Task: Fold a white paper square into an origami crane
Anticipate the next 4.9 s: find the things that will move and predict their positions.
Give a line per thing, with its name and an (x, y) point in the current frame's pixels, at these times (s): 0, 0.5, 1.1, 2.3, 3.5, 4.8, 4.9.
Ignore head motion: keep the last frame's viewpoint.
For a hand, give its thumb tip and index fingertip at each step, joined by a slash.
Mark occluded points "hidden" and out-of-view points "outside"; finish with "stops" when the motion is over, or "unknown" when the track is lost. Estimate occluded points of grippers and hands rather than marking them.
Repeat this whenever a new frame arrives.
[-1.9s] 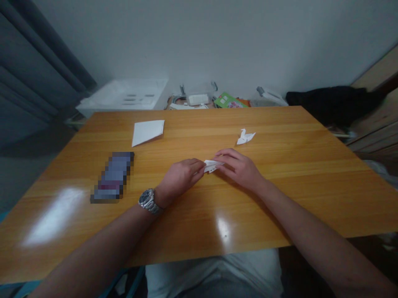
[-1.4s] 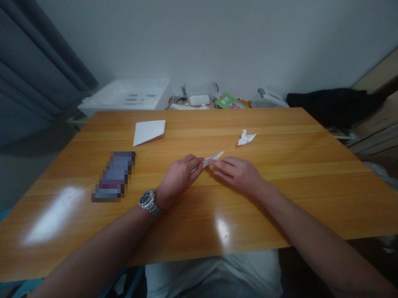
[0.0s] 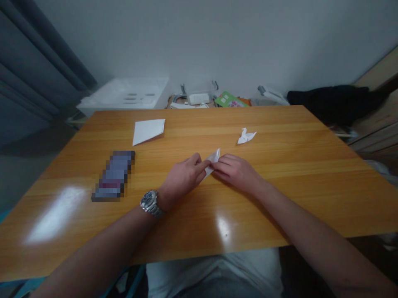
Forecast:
partly folded white paper square: (212, 162) (210, 167) (206, 168) (208, 170) (215, 161) stops
right hand: (213, 172)/(212, 170) (213, 171)/(214, 171) (210, 172)/(208, 172) (213, 172)/(213, 171) (220, 170)/(216, 169) (218, 165)/(223, 151) (219, 162)/(223, 147)

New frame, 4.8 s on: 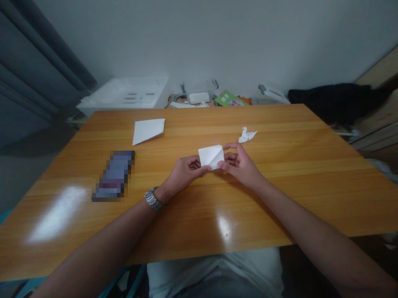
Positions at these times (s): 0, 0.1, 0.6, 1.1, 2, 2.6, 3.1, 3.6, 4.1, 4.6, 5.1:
partly folded white paper square: (211, 158) (213, 160) (217, 160) (217, 156) (211, 164) (210, 165) (212, 179) (211, 179) (210, 179) (207, 177) (209, 172)
left hand: (212, 168)/(207, 170) (214, 170)/(207, 172) (210, 165)/(208, 166) (205, 158)/(203, 161) (201, 156)/(199, 159) (203, 156)/(201, 160) (209, 165)/(207, 168) (211, 167)/(209, 169) (210, 166)/(208, 169) (207, 164)/(206, 167) (205, 160)/(205, 164)
right hand: (219, 165)/(223, 150) (220, 162)/(223, 147) (222, 157)/(224, 157) (222, 157)/(225, 157) (213, 169)/(214, 167) (213, 171)/(213, 169) (214, 168)/(214, 169) (214, 169)/(214, 172) (214, 170)/(212, 175) (215, 169)/(212, 173) (217, 166)/(215, 173)

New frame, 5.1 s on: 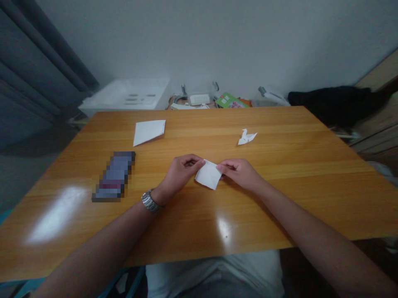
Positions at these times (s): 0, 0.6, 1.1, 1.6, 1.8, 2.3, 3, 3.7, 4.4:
partly folded white paper square: (209, 174) (211, 179) (213, 174) (218, 180) (217, 178) (217, 180) (217, 176) (215, 171) (216, 173)
left hand: (206, 162)/(205, 165) (210, 166)/(208, 169) (209, 167)/(208, 168) (213, 172)/(211, 173) (212, 171)/(210, 173) (212, 172)/(211, 174) (210, 168)/(209, 171) (206, 168)/(208, 162) (212, 181)/(218, 168)
right hand: (217, 167)/(216, 174) (214, 169)/(214, 175) (217, 166)/(216, 170) (217, 165)/(217, 168) (218, 164)/(217, 167) (215, 169)/(216, 171) (219, 164)/(217, 170) (219, 165)/(215, 162) (219, 166)/(214, 163)

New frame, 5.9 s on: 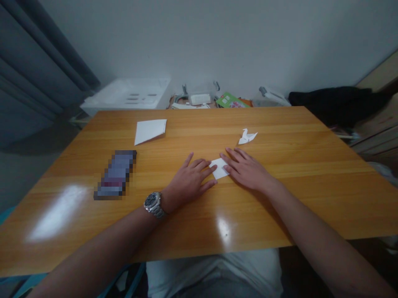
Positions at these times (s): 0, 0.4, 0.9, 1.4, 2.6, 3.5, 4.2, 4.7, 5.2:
partly folded white paper square: (219, 169) (217, 164) (216, 162) (216, 162) (216, 162) (216, 162) (218, 166) (217, 166) (215, 166)
left hand: (216, 182)/(218, 167) (216, 181)/(215, 165) (216, 182)/(215, 165) (215, 184)/(216, 166) (216, 186)/(220, 169) (221, 185)/(221, 172) (217, 193)/(222, 179) (217, 194)/(221, 179) (214, 184)/(220, 169)
right hand: (225, 168)/(221, 155) (228, 163)/(222, 150) (216, 168)/(215, 152) (220, 169)/(215, 152) (225, 169)/(220, 153) (220, 171)/(214, 157) (221, 165)/(215, 155) stops

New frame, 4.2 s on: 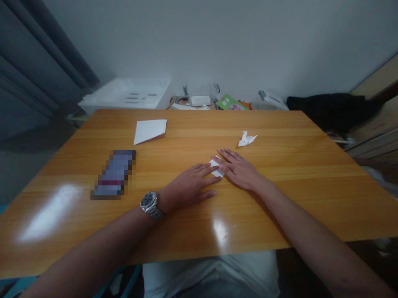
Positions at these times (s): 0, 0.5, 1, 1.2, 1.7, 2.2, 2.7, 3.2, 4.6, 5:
partly folded white paper square: (218, 167) (217, 167) (214, 168) (209, 167) (206, 168) (205, 167) (207, 169) (212, 172) (216, 172) (216, 173)
left hand: (216, 194)/(221, 180) (215, 196)/(220, 181) (213, 185)/(219, 170) (210, 178)/(210, 163) (208, 178)/(209, 164) (205, 176)/(209, 164) (207, 175)/(211, 165) (211, 186)/(215, 172) (213, 192)/(221, 181) (212, 193)/(221, 182)
right hand: (220, 167)/(214, 156) (222, 166)/(216, 154) (221, 165)/(216, 157) (221, 166)/(215, 160) (219, 172)/(213, 168) (219, 173)/(213, 171) (219, 172)/(212, 169) (222, 170)/(219, 172) (218, 166)/(222, 166) (219, 164)/(222, 166)

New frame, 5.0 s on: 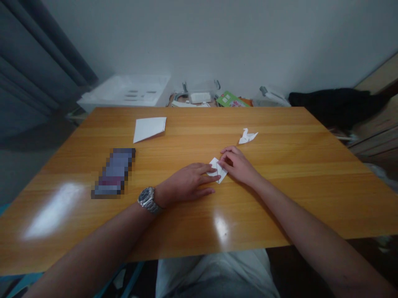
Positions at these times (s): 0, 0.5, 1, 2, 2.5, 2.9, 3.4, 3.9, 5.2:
left hand: (212, 191)/(222, 180) (213, 191)/(222, 180) (213, 194)/(221, 183) (214, 188)/(223, 179) (212, 191)/(221, 180) (211, 196)/(220, 186) (211, 197)/(219, 188) (212, 199)/(223, 183) (213, 198)/(221, 185)

